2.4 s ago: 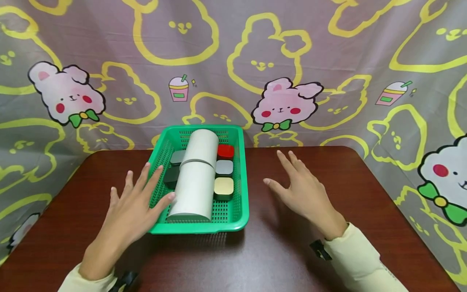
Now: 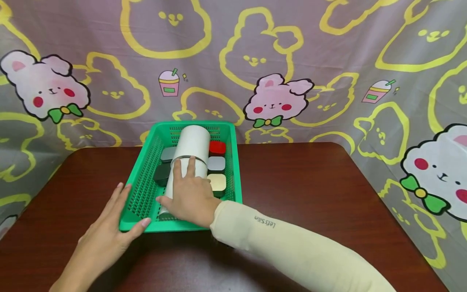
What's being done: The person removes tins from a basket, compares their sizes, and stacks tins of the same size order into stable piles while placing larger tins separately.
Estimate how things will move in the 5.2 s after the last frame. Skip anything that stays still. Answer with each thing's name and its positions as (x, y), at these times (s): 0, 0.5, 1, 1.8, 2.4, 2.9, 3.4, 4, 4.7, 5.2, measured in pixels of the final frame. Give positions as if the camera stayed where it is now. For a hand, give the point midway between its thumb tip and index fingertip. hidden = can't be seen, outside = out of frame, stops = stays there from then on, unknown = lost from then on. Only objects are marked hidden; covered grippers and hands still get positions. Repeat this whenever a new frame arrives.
large white cylindrical tin: (185, 187) (186, 187) (186, 187) (187, 186) (187, 186) (187, 185) (187, 181) (187, 177) (200, 165) (215, 156)
right hand: (167, 179) (170, 179) (169, 178) (171, 177) (171, 176) (170, 175) (170, 169) (169, 164) (181, 156) (198, 146)

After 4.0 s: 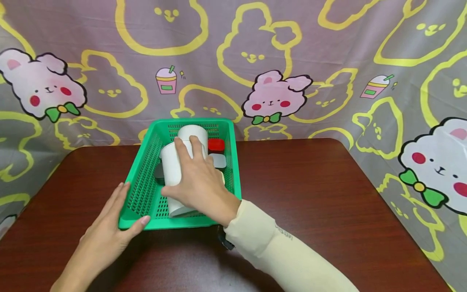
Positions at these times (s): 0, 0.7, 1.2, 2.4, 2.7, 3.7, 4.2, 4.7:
large white cylindrical tin: (186, 174) (199, 162) (213, 154) (255, 143) (261, 143) stops
right hand: (168, 162) (180, 154) (196, 144) (246, 130) (252, 132) (255, 137) (255, 134) (254, 133)

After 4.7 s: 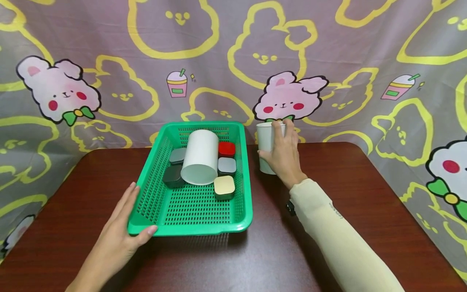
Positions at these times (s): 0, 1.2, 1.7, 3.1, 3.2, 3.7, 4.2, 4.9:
large white cylindrical tin: (274, 148) (289, 146) (293, 146) stops
right hand: (266, 136) (284, 139) (287, 138) (287, 131) (285, 129) (261, 124) (232, 118) (201, 122)

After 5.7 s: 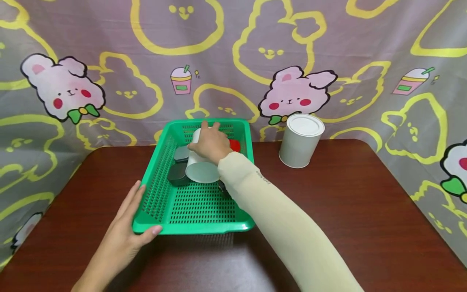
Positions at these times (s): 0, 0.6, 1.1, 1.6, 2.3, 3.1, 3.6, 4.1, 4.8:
large white cylindrical tin: (205, 155) (204, 155) (205, 155) (205, 154) (203, 146) (210, 126) (232, 128) (259, 134) (274, 150)
right hand: (196, 134) (195, 136) (194, 136) (191, 135) (186, 129) (193, 110) (220, 110) (246, 117) (265, 138)

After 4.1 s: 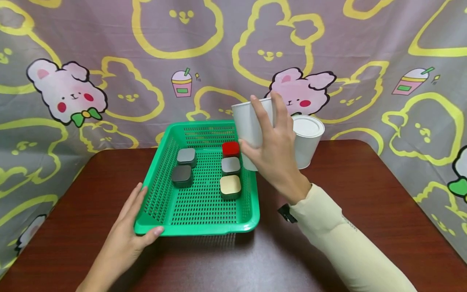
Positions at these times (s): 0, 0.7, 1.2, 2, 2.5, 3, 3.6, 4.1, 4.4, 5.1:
large white cylindrical tin: (258, 135) (273, 150) (274, 162) (277, 167) (278, 165) (280, 163) (282, 162) stops
right hand: (245, 118) (264, 138) (265, 149) (270, 157) (272, 160) (271, 159) (275, 159) (276, 158) (277, 157) (273, 157)

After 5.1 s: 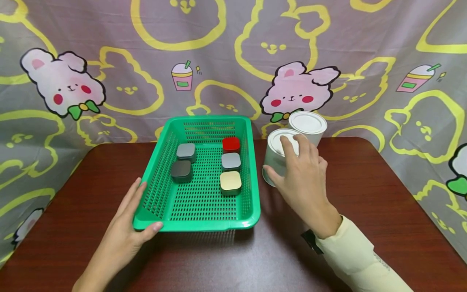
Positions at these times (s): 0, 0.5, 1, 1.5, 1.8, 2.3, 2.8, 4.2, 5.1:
small gold square tin: (231, 182) (231, 182) (231, 182) (231, 182) (231, 182) (230, 183) (230, 182) (222, 172) (239, 168)
right hand: (274, 154) (251, 160) (228, 168) (219, 170) (216, 173) (215, 177) (215, 181) (217, 173) (232, 167)

